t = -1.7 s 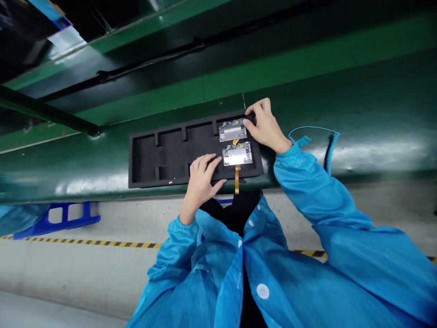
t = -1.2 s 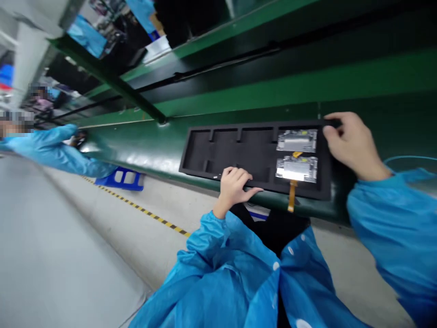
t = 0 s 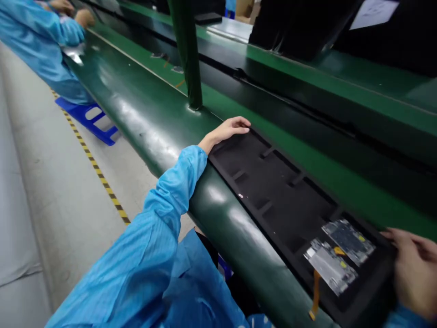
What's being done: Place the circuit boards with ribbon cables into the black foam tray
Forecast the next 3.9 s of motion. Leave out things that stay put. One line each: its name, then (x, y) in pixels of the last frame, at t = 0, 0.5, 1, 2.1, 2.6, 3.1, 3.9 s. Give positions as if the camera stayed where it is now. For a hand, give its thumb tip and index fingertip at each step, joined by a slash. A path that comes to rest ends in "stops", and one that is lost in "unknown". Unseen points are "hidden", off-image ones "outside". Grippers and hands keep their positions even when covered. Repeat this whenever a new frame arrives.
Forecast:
black foam tray: (290, 214) (290, 218) (281, 219) (276, 205) (273, 205) (273, 209) (290, 218)
left hand: (246, 129)/(246, 128) (242, 135)/(247, 131) (234, 129)/(227, 133) (234, 136)/(230, 136) (234, 137)/(233, 137) (241, 139)/(236, 139) (236, 138)/(231, 140)

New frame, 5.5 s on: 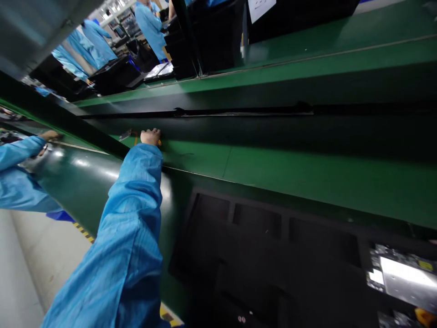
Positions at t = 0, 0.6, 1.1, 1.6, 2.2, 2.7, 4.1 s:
circuit board with orange ribbon cable: (152, 135) (183, 163) (307, 272) (294, 255) (337, 290) (356, 299) (344, 275)
left hand: (159, 141)/(159, 134) (163, 133)/(167, 132) (341, 305)/(283, 240) (325, 265)/(291, 231) (352, 316)/(322, 293) outside/(328, 252) (361, 320)/(325, 266)

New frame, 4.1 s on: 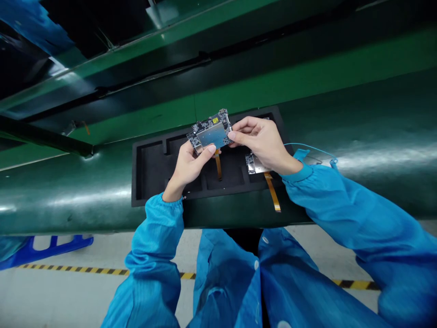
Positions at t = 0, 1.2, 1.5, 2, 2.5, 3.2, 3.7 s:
left hand: (217, 146)/(215, 142) (212, 141)/(210, 131) (213, 141)/(210, 132) (211, 139)/(207, 133) (212, 140)/(208, 131) (214, 142)/(208, 133) (210, 140)/(197, 127)
right hand: (222, 137)/(231, 134) (226, 134)/(237, 138) (225, 133)/(238, 136) (225, 137)/(237, 137) (224, 137)/(239, 137) (224, 139)/(237, 125) (227, 134)/(235, 125)

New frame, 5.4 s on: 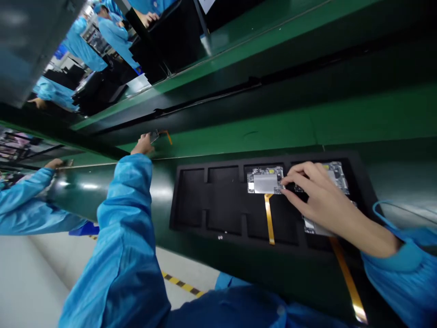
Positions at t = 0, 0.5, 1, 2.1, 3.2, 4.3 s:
circuit board with orange ribbon cable: (265, 180) (265, 181) (266, 183) (294, 207) stops
circuit board with orange ribbon cable: (153, 138) (154, 134) (156, 130) (407, 263) (372, 241) (362, 238)
right hand: (284, 188)/(283, 188) (287, 189)/(283, 189) (287, 182)/(280, 182) (299, 174)/(291, 174) (301, 175)/(300, 169) (298, 170)/(303, 177)

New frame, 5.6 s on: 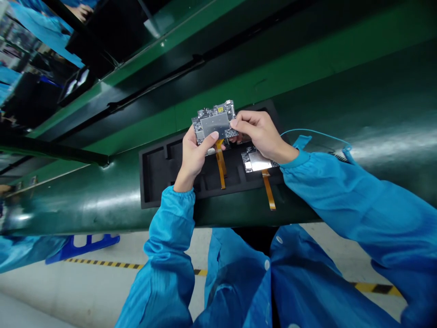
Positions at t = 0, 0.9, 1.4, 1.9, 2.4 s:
circuit board with orange ribbon cable: (214, 124) (215, 167) (218, 166) stops
left hand: (217, 133)/(212, 126) (221, 170)/(205, 150) (227, 172)/(206, 157) (211, 173)/(203, 157) (217, 178)/(220, 166)
right hand: (222, 118)/(237, 134) (218, 133)/(226, 139) (222, 148)/(220, 151) (221, 157)/(220, 155) (217, 149)/(223, 154)

